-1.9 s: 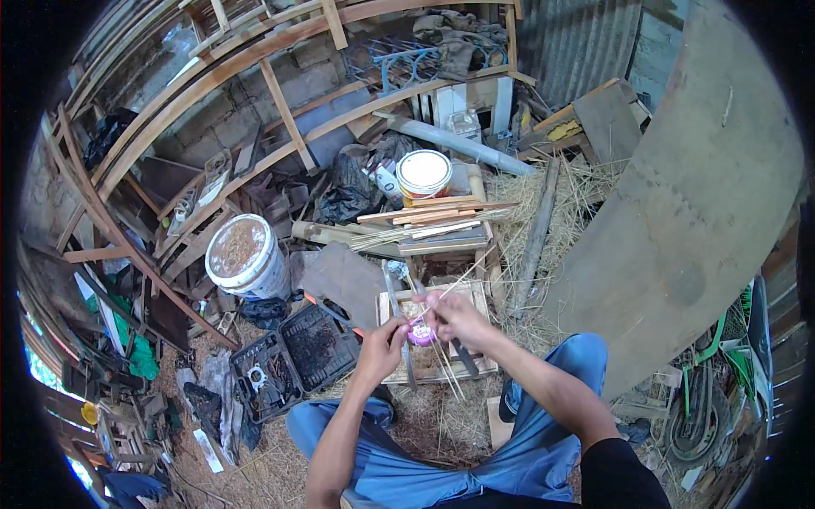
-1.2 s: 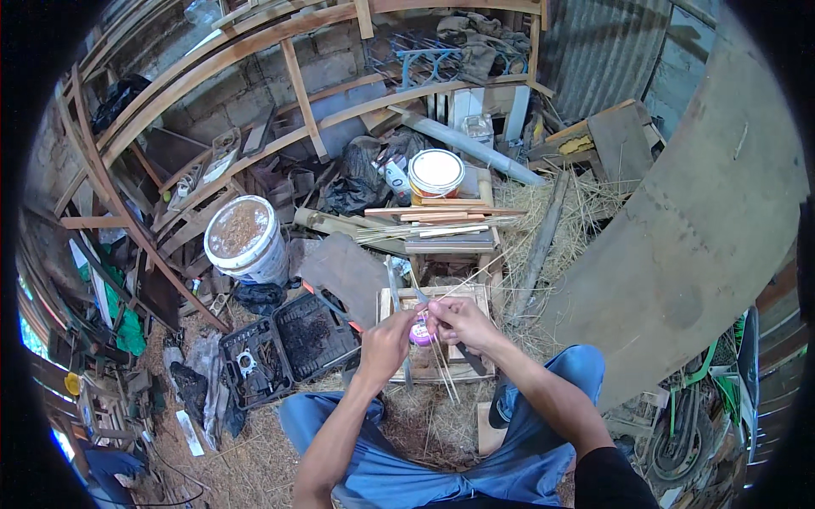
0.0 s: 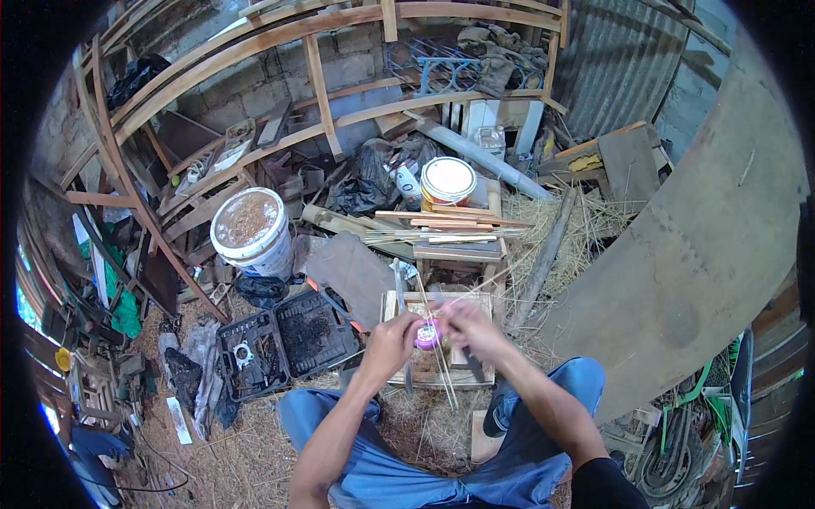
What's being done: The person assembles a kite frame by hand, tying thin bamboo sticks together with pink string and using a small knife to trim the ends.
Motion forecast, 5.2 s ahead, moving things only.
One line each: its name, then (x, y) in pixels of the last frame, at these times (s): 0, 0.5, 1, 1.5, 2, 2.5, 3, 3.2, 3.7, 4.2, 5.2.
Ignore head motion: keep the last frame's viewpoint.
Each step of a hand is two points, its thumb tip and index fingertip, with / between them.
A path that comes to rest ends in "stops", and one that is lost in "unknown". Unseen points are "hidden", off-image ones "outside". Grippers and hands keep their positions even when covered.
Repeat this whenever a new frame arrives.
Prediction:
thin bamboo stick: (474, 290) (399, 309) (367, 303) (384, 229) (495, 266) (473, 282) (480, 279) (459, 281) (472, 285) (463, 291) (465, 287)
small knife with dark handle: (462, 344) (510, 292) (479, 314) (448, 342) (462, 330) (516, 292) (484, 312) (519, 285) (459, 322) (549, 281) (525, 289)
left hand: (416, 318)/(416, 316) (383, 316)/(382, 314) (374, 303)/(373, 300) (412, 299)/(412, 292) (431, 311)/(431, 305) (409, 309)/(405, 308) (407, 313)/(411, 308) (384, 308)/(386, 304) (409, 311)/(407, 311) (379, 321)/(377, 320) (379, 312)/(380, 310)
right hand: (452, 298)/(437, 306) (507, 259)/(494, 268) (457, 299)/(458, 290) (424, 322)/(424, 330) (451, 298)/(435, 293) (508, 259)/(494, 266) (475, 276)/(462, 282) (519, 250)/(506, 256) (453, 292)/(440, 297) (549, 241)/(534, 246) (519, 258)/(508, 267)

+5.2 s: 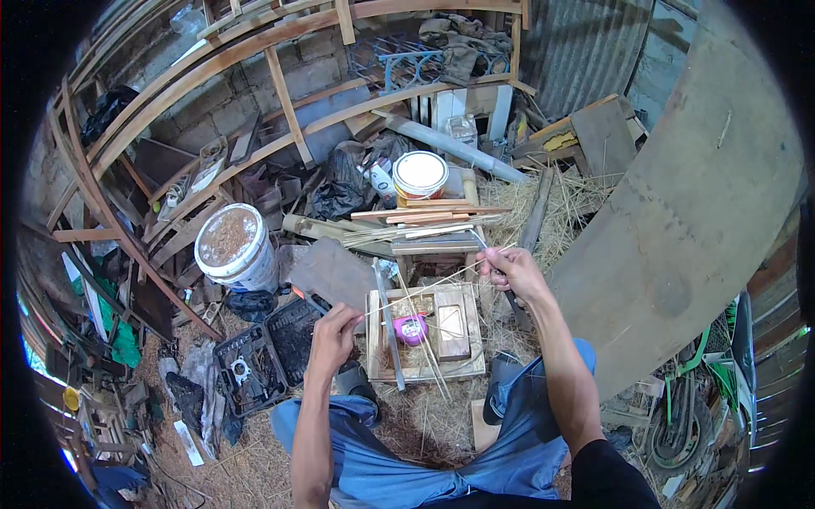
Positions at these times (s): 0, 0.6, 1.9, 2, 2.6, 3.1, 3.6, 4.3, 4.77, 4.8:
thin bamboo stick: (438, 281) (464, 271) (333, 257) (342, 263) (378, 284) (436, 266) (478, 266) (478, 268) (464, 272) (464, 271)
small knife with dark handle: (500, 276) (443, 314) (446, 319) (447, 324) (490, 273) (477, 283) (449, 319) (441, 331) (460, 313) (459, 311)
left hand: (357, 315)/(357, 312) (382, 313)/(383, 310) (386, 298)/(388, 295) (386, 297)/(388, 294) (297, 285)/(284, 278) (387, 308)/(386, 303) (401, 319)/(401, 314) (410, 324)/(411, 325) (404, 324)/(404, 326) (404, 324)/(404, 326)
right hand: (490, 246)/(481, 256) (433, 276)/(420, 284) (423, 312)/(426, 304) (421, 320)/(423, 313) (477, 277)/(478, 269) (465, 273)/(460, 251) (439, 286)/(424, 292) (424, 306)/(412, 311) (439, 291)/(436, 298) (438, 291)/(436, 297)

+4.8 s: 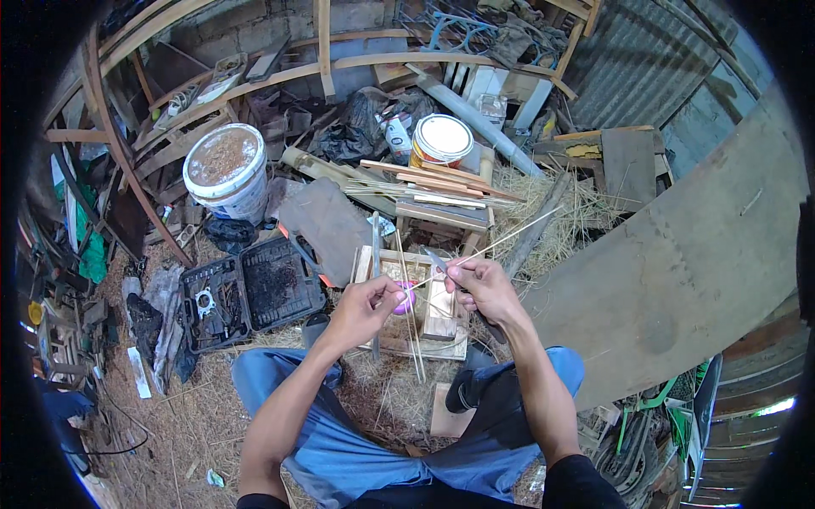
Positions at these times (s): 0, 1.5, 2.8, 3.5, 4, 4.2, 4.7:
thin bamboo stick: (481, 252) (475, 256) (461, 258) (492, 253) (473, 259) (463, 259) (431, 286)
small knife with dark handle: (465, 293) (484, 280) (565, 261) (444, 298) (488, 272) (508, 261) (438, 300)
left hand: (403, 292)/(401, 294) (388, 291)/(390, 285) (363, 281)/(363, 279) (404, 291)/(406, 286) (385, 291)/(385, 286) (372, 289)/(373, 285) (387, 280)/(387, 274)
right hand: (449, 266)/(443, 271) (480, 240)/(465, 251) (569, 220)/(554, 223) (431, 268)/(424, 276) (479, 242)/(470, 252) (510, 232)/(499, 243) (431, 272)/(422, 266)

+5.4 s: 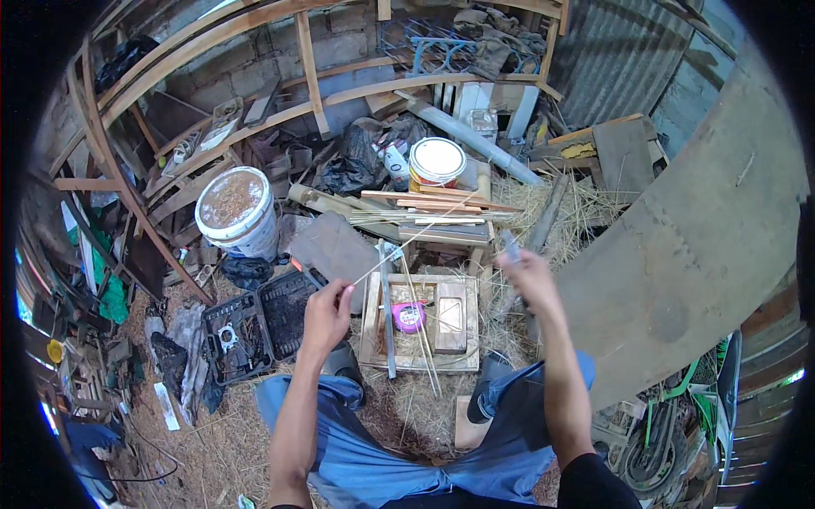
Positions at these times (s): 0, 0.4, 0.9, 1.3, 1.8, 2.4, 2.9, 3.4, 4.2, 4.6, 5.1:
thin bamboo stick: (415, 237) (461, 248) (485, 253) (461, 272) (477, 268) (460, 271) (456, 276) (454, 274) (460, 266) (470, 271) (419, 285)
small knife with dark handle: (522, 280) (454, 313) (447, 314) (512, 271) (490, 289) (506, 275) (537, 267) (547, 264) (498, 275) (462, 303) (513, 273)
left hand: (348, 287)/(346, 285) (388, 298)/(390, 296) (402, 314)/(404, 314) (379, 308)/(381, 306) (392, 306)/(394, 301) (374, 305)/(375, 304) (379, 307)/(380, 303) (354, 302)/(356, 302) (375, 300)/(379, 299) (391, 310)/(392, 305) (373, 306)/(373, 299)
right hand: (508, 250)/(507, 253) (445, 281)/(433, 270) (437, 281)/(425, 293) (507, 238)/(492, 247) (486, 254)/(474, 249) (498, 243)/(486, 252) (533, 233)/(520, 239) (556, 225)/(541, 233) (496, 241)/(479, 249) (458, 268)/(444, 279) (512, 237)/(500, 247)

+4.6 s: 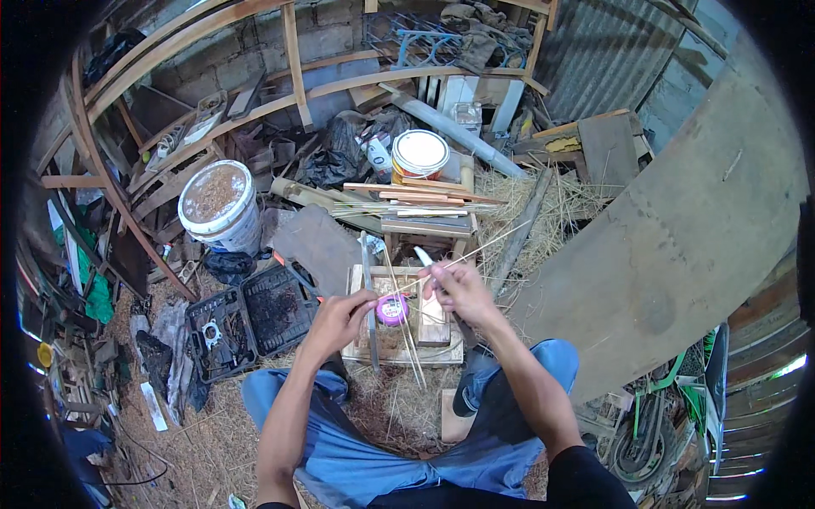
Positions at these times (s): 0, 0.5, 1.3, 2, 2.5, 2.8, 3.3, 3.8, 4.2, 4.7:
thin bamboo stick: (453, 262) (402, 276) (396, 281) (390, 286) (419, 239) (446, 250) (448, 255) (451, 262) (447, 266) (400, 246)
small knife with dark handle: (446, 294) (496, 264) (468, 278) (492, 272) (450, 280) (427, 308) (429, 302) (431, 307) (453, 284) (531, 254)
left hand: (373, 301)/(375, 297) (355, 297)/(356, 291) (363, 300)/(371, 287) (350, 296)/(354, 291) (382, 288)/(387, 286) (395, 300)/(399, 296) (394, 307)/(397, 303) (394, 303)/(396, 296) (385, 305)/(388, 299) (341, 292)/(342, 288)
right hand: (441, 259)/(427, 270) (496, 229)/(483, 238) (462, 241)/(446, 250) (502, 226)/(489, 236) (439, 261)/(431, 253) (413, 281)/(402, 276) (420, 278)/(411, 286) (415, 281)/(404, 288) (443, 259)/(433, 269) (533, 219)/(519, 222)

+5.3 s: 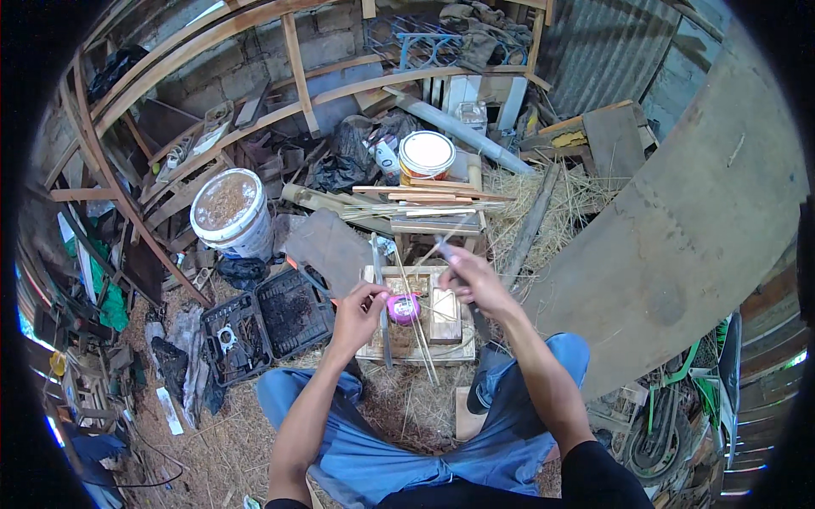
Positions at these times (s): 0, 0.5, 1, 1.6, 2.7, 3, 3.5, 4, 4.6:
thin bamboo stick: (430, 251) (448, 263) (424, 253) (458, 262) (453, 258) (444, 269) (451, 262) (430, 264) (441, 272)
small knife with dark handle: (465, 286) (456, 285) (534, 249) (446, 295) (452, 287) (494, 264) (441, 299) (509, 262) (506, 259)
left hand: (385, 292)/(386, 289) (396, 302)/(396, 298) (360, 293)/(359, 291) (392, 299)/(394, 296) (389, 300)/(392, 298) (379, 303)/(381, 303) (386, 303)/(388, 304) (369, 304)/(373, 308) (370, 305)/(373, 309)
right hand: (453, 256)/(439, 248) (439, 262)/(429, 273) (529, 217)/(516, 224) (434, 265)/(423, 277) (439, 257)/(429, 269) (490, 230)/(480, 240) (430, 266)/(420, 266) (506, 227)/(491, 224) (507, 222)/(496, 230)

